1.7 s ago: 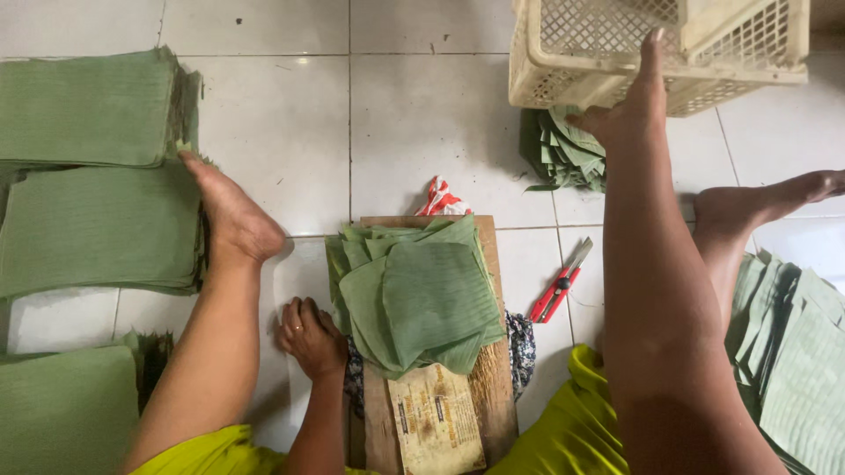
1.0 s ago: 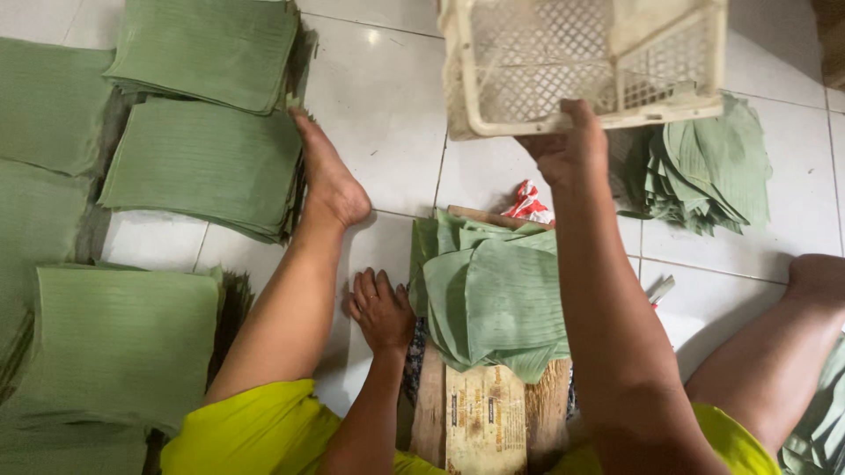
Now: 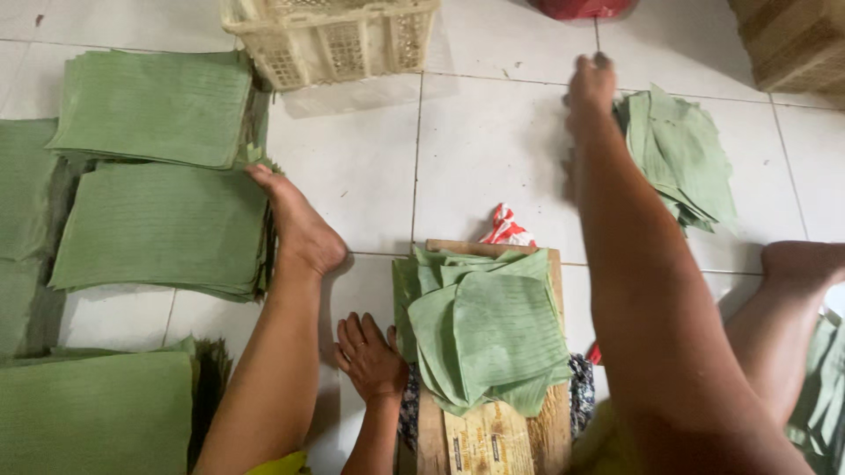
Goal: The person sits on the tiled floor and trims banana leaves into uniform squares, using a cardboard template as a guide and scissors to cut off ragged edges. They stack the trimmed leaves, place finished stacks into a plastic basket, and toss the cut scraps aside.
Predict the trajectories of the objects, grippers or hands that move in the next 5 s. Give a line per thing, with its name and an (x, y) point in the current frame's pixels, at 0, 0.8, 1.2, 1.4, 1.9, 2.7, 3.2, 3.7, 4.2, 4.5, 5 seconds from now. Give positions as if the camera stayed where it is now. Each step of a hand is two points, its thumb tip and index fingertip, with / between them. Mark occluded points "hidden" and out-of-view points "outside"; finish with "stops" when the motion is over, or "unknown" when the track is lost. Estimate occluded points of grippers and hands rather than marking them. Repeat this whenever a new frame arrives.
cream plastic basket: (792, 37) (792, 37) (792, 37) outside (746, 115) (461, 144) (461, 155) (450, 154) (462, 171) stops
bunch of ragged banana leaves: (676, 156) (676, 156) (676, 156) (676, 156) (676, 156) (676, 156) (676, 156) (676, 156) (676, 156) (676, 156) (718, 145)
left hand: (390, 328)/(366, 316) (384, 342)/(352, 316) (384, 337)/(351, 314) (390, 334)/(353, 312) (381, 325)/(359, 310) (388, 327)/(365, 315) (386, 328)/(362, 315) (380, 326)/(359, 312) (387, 337)/(356, 315) (375, 346)/(349, 319) (384, 353)/(349, 321)
right hand: (580, 37)/(597, 26) (519, 332)/(518, 318) outside outside (842, 150)/outside (604, 98)/(615, 64) (509, 234)/(501, 192) (488, 234)/(481, 216) (710, 154)/(729, 123) (630, 153)/(679, 139) (621, 154)/(653, 150)

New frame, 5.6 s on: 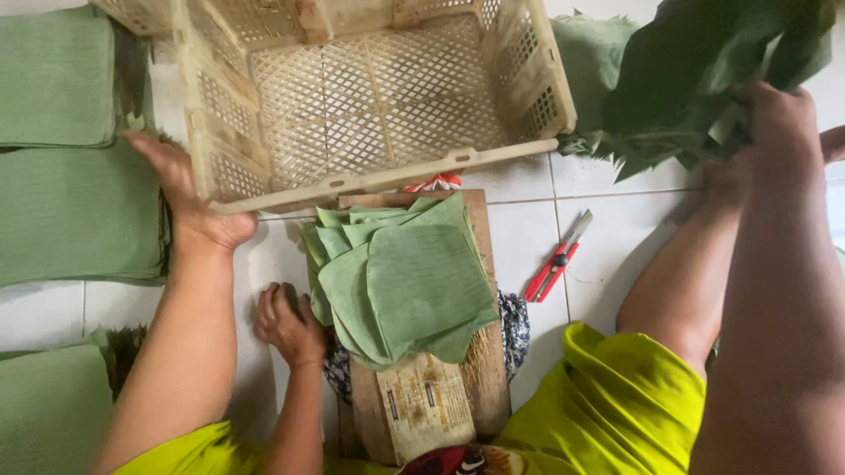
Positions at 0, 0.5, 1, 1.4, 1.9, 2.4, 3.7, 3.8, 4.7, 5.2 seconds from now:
bunch of ragged banana leaves: (706, 77) (487, 410) (497, 431) (477, 448) (471, 440) (465, 436) (421, 264) (423, 268) (415, 277) (415, 277)
left hand: (304, 295)/(281, 281) (442, 290)/(493, 300) (405, 360)/(426, 348) outside/(424, 428) (408, 450)/(417, 404) (423, 465)/(413, 392) (324, 264)/(342, 244) (334, 273)/(337, 252) (361, 270)/(320, 243) (415, 298)/(385, 246)
right hand: (739, 71)/(735, 63) (586, 415)/(551, 371) (570, 366)/(529, 361) (515, 441)/(544, 373) (513, 395)/(516, 357) (496, 425)/(493, 379) (451, 283)/(451, 272) (455, 291)/(454, 282) (423, 191)/(423, 179) (417, 208)/(420, 199)

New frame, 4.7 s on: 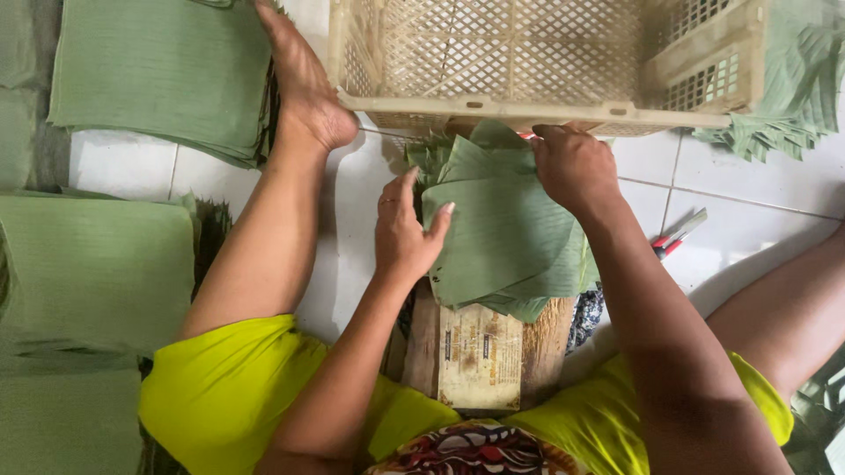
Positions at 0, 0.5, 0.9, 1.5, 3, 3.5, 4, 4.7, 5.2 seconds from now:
bunch of ragged banana leaves: (508, 227) (508, 227) (508, 227) (508, 227) (533, 226) (733, 160) (685, 448) (570, 349) (560, 359)
left hand: (451, 207)/(418, 168) (492, 250)/(475, 189) (492, 238)/(475, 164) (493, 225)/(479, 164) (496, 222)/(482, 202) (484, 211)/(474, 199) (542, 216)/(576, 240) (509, 344)/(546, 301) (505, 392)/(512, 322)
right hand: (536, 140)/(537, 128) (524, 158)/(529, 148) (525, 155)/(527, 141) (519, 155)/(521, 138) (603, 187)/(595, 167) (791, 185)/(793, 183) (710, 379)/(659, 351) (651, 375)/(600, 331) (562, 383)/(585, 351)

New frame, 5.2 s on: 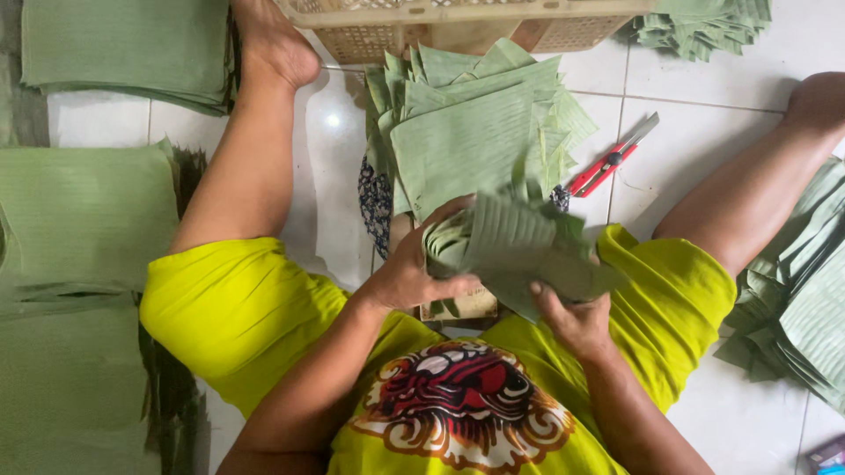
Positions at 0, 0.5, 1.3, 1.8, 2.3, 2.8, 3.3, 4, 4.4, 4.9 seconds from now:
bunch of ragged banana leaves: (522, 251) (483, 302) (513, 279) (510, 270) (494, 269) (570, 167) (486, 132) stops
thin banana leaf strip: hidden hidden (612, 268) (704, 151) (819, 5) stops
small banana leaf piece: hidden hidden (433, 320) (433, 320) (433, 320) (433, 320) (433, 320) (469, 290) (534, 279) (709, 210)
left hand: (474, 285)/(476, 224) (450, 299)/(453, 266) (470, 284)/(473, 254) (460, 273)/(469, 247) (457, 266)/(461, 239) (384, 184)/(448, 183) (402, 200)/(393, 188) (442, 292)/(448, 262) (511, 315)/(507, 248) (450, 254)/(440, 207)
right hand: (531, 282)/(550, 253) (544, 283)/(544, 249) (556, 302)/(559, 251) unknown

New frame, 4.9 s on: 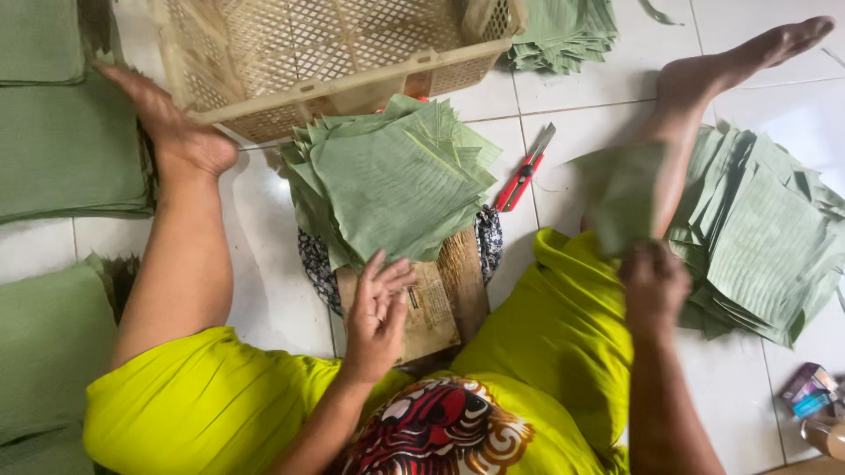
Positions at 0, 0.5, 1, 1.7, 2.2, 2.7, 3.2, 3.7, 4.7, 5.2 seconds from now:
stack of banana leaves: (385, 185) (385, 185) (385, 185) (385, 185) (385, 185) (383, 190) (384, 189) (387, 192) (396, 175) (405, 160)
small banana leaf piece: (621, 195) (716, 228) (716, 228) hidden hidden hidden hidden hidden hidden hidden
light green banana leaf sheet: (475, 145) (475, 145) (482, 149) (411, 187) (415, 188) (393, 196) (394, 194) (397, 197) hidden hidden
left hand: (400, 295)/(380, 253) (372, 200)/(326, 150) (429, 226)/(392, 156) (283, 201)/(273, 199) (319, 211)/(329, 212) (299, 204)/(307, 203) (343, 205)/(334, 203) (338, 200)/(337, 206) (370, 209)/(358, 199) (390, 217)/(367, 195)
right hand: (633, 256)/(628, 257) (562, 245)/(557, 233) (499, 150)/(501, 159) (478, 121)/(486, 119) (471, 149)/(502, 126) (448, 164)/(481, 153) (485, 167)/(500, 156) (460, 267)/(445, 265) (457, 225)/(433, 229) (438, 191)/(436, 184)

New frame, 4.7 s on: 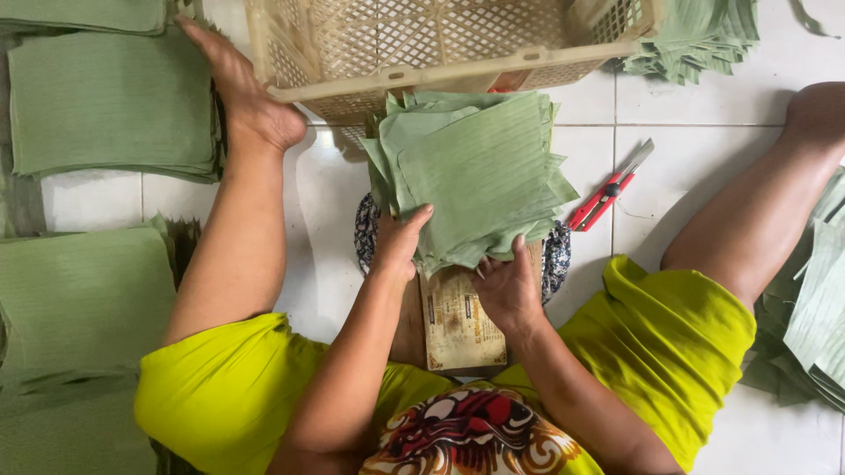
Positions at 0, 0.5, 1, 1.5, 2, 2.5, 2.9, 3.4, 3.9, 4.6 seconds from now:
stack of banana leaves: (469, 177) (481, 163) (497, 231) (512, 239) (494, 335) (503, 282) (510, 282) (504, 287) (487, 322) (495, 321)
left hand: (430, 204)/(417, 189) (450, 215)/(427, 186) (376, 198)/(440, 192) (468, 266)/(466, 238) (435, 361)/(447, 271) (458, 328)/(429, 225) (453, 314)/(451, 244) (449, 298)/(452, 268) (437, 335)/(431, 277) (452, 322)/(455, 271)
right hand: (520, 236)/(490, 232) (507, 196)/(503, 186) (547, 256)/(541, 254) (535, 271)/(541, 253) (539, 359)/(562, 280) (526, 313)/(520, 285) (544, 313)/(535, 291) (534, 306)/(535, 267) (539, 314)/(548, 275) (537, 325)/(534, 265)

